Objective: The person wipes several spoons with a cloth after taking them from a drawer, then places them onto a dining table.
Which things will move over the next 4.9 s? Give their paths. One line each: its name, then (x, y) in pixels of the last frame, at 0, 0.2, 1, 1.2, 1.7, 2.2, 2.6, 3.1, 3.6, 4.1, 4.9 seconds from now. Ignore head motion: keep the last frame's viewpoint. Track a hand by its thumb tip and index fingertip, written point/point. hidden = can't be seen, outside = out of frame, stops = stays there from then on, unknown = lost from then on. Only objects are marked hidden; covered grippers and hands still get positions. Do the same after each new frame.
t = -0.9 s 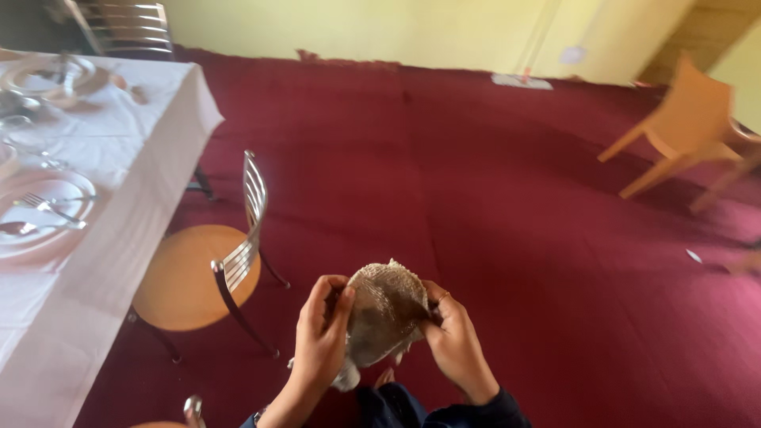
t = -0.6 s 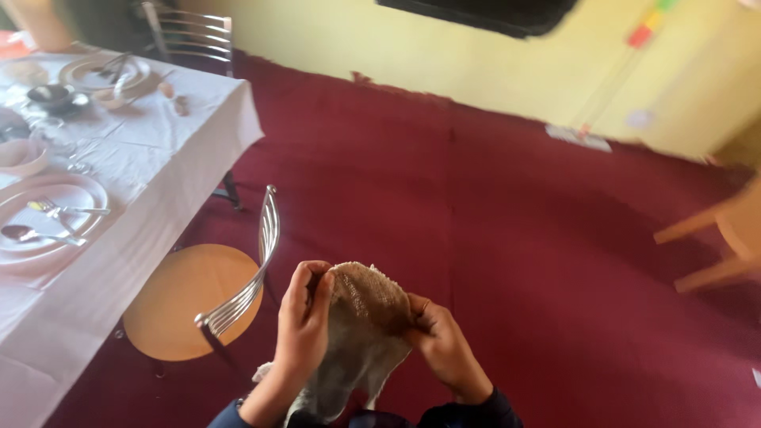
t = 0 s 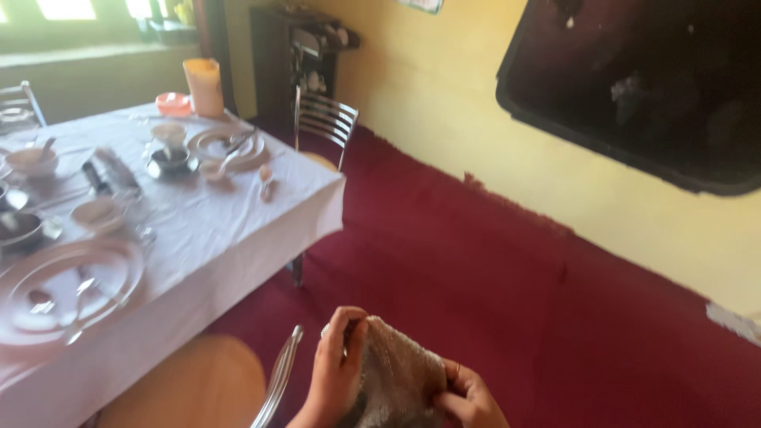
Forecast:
grey-brown cloth: (396, 380) (409, 315) (392, 182) (373, 173) (327, 135) (292, 144) (292, 150) (291, 168) (292, 162) (292, 166) (285, 187)
white soup spoon: (265, 183) (265, 183) (265, 183) (265, 183) (257, 171) (255, 188) (249, 161) (243, 143) (254, 139) (256, 140) (253, 157)
white soup spoon: (265, 181) (265, 181) (265, 181) (265, 181) (256, 171) (254, 191) (246, 166) (246, 160) (254, 153) (256, 157) (265, 176)
left hand: (363, 320)/(364, 315) (382, 262)/(383, 260) (363, 176)/(365, 177) (348, 164)/(349, 165) (270, 167)/(268, 168) (254, 180)/(254, 181) (260, 160)/(254, 160) (265, 143)/(262, 143) (270, 142)/(267, 146) (273, 146)/(268, 148) (269, 169)/(266, 172)
right hand: (440, 396)/(419, 366) (448, 336)/(428, 317) (415, 171)/(406, 170) (388, 157)/(380, 157) (330, 112)/(318, 112) (293, 131)/(281, 132) (273, 129)/(268, 135) (259, 144)/(260, 149) (264, 139)/(259, 145) (262, 140)/(265, 148) (265, 154)/(267, 166)

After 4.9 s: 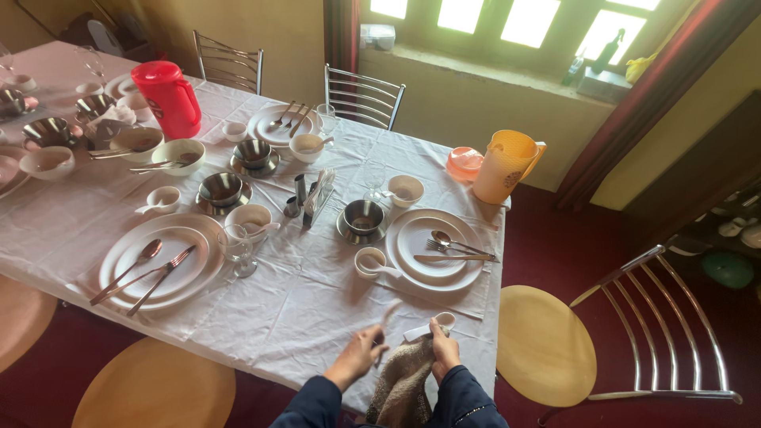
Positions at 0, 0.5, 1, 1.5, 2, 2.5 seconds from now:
grey-brown cloth: (403, 378) (400, 390) (401, 394) (388, 369) (381, 408) outside
white soup spoon: (388, 316) (362, 316) (357, 323) stops
white soup spoon: (435, 325) (415, 322) (381, 309) (382, 332) (385, 334) (442, 368)
left hand: (390, 348)/(385, 346) (371, 332)/(364, 329) (375, 326)/(378, 345) (379, 340)/(384, 365) (377, 353)/(375, 381) (424, 385)/(416, 413)
right hand: (434, 316)/(427, 327) (408, 323)/(404, 337) (412, 347)/(404, 346) (393, 336)/(388, 326) (394, 370)/(388, 345) (455, 408)/(449, 374)

